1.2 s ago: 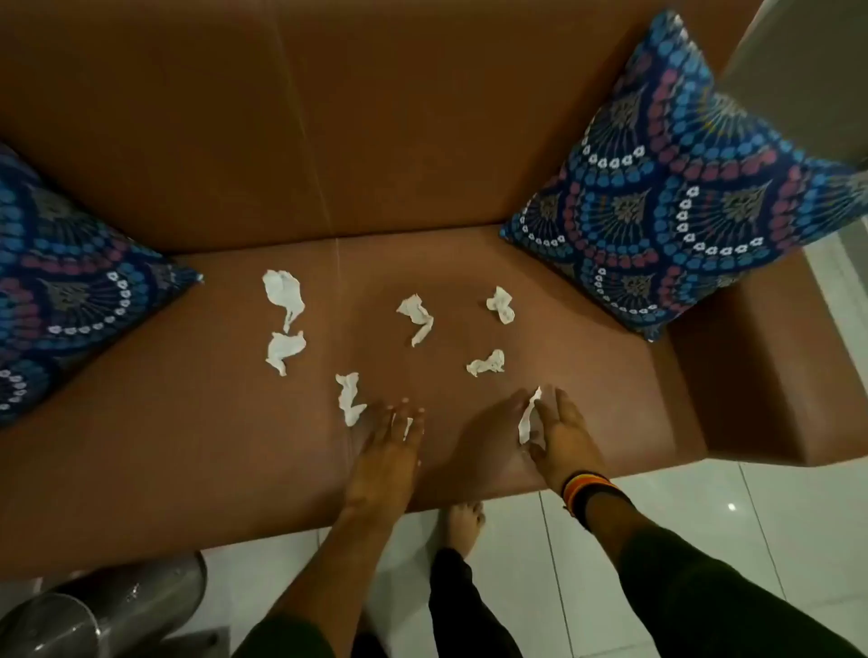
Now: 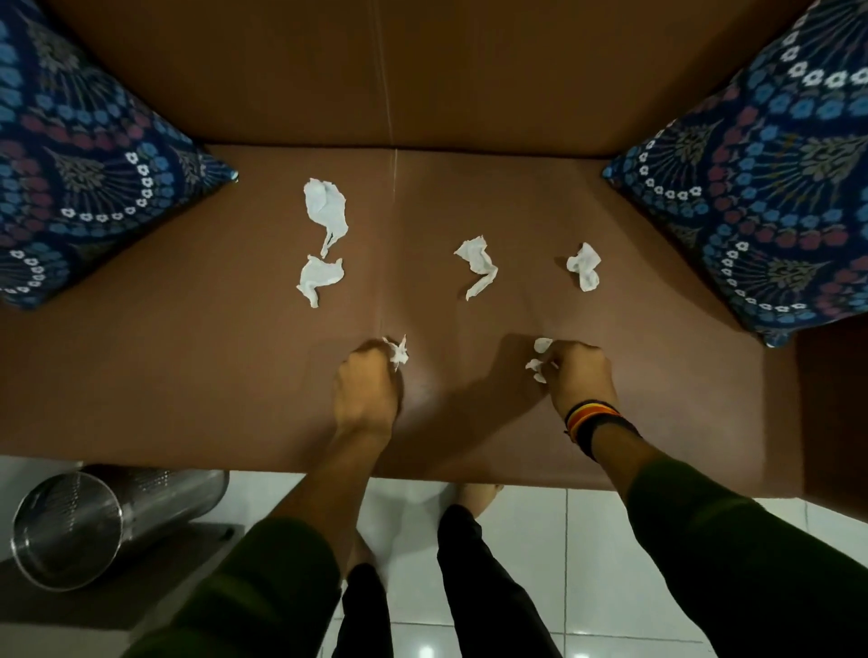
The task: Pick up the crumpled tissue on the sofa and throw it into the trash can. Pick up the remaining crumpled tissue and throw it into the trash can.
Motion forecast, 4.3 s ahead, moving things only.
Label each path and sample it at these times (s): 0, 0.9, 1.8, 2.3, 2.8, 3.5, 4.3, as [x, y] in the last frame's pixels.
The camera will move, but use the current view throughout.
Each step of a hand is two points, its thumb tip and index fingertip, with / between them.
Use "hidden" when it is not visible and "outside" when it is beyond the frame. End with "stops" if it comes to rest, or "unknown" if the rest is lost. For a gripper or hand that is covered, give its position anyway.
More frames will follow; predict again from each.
crumpled white tissue: [325, 210] [325, 210] [325, 210] [325, 210] [325, 210] [335, 196] [38, 483]
crumpled white tissue: [319, 277] [319, 277] [319, 277] [319, 277] [343, 293] [360, 229] [47, 496]
crumpled white tissue: [479, 265] [479, 265] [479, 265] [479, 265] [462, 287] [546, 287] [113, 458]
crumpled white tissue: [585, 266] [585, 266] [585, 266] [585, 266] [585, 266] [560, 272] [113, 436]
crumpled white tissue: [397, 353] outside hidden hidden hidden hidden hidden
crumpled white tissue: [541, 349] [4, 536] hidden hidden hidden hidden hidden
crumpled white tissue: [537, 372] [49, 542] hidden hidden hidden hidden hidden
left hand: [382, 361]/[390, 358] outside [21, 522]/[1, 482] [288, 323]/[280, 284] [320, 300]/[338, 288] [338, 226]/[333, 215] [3, 511]/[12, 501]
right hand: [555, 367]/[537, 361] [50, 541]/[44, 541] [103, 493]/[46, 444] [403, 315]/[406, 264] [466, 293]/[465, 280] [550, 275]/[552, 279] [107, 466]/[96, 464]

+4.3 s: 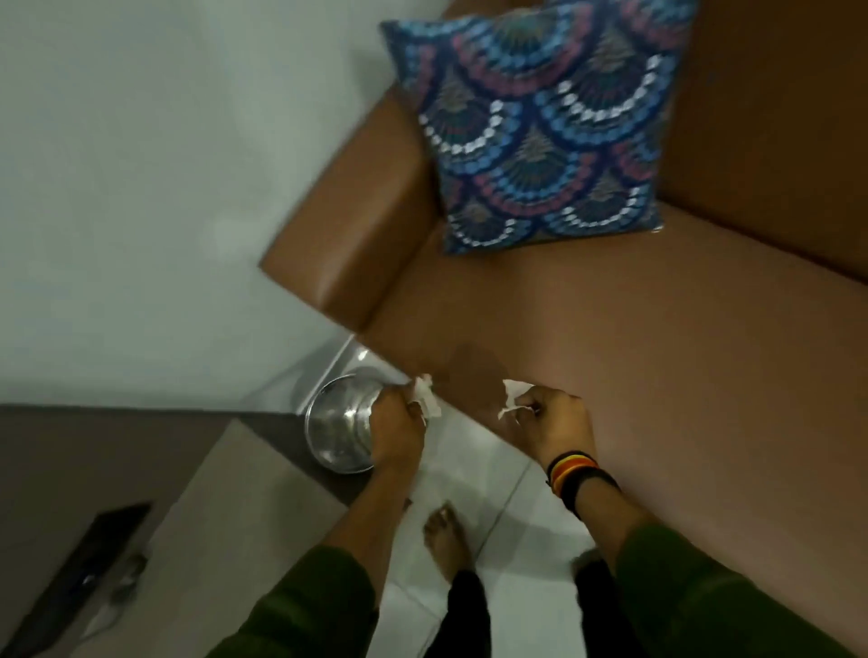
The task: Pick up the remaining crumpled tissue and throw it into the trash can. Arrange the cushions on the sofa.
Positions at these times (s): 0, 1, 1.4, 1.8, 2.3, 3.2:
blue patterned cushion: [545, 125] [545, 125] [545, 125] [530, 116] [719, 151] outside
left hand: [411, 401]/[413, 396] [344, 402]/[338, 389] [468, 217]/[431, 200] [540, 146]/[488, 107] [683, 149]/[636, 106] outside
right hand: [513, 414]/[510, 408] [417, 412]/[412, 382] [590, 221]/[635, 194] [605, 101]/[664, 78] [759, 180]/[825, 161] outside

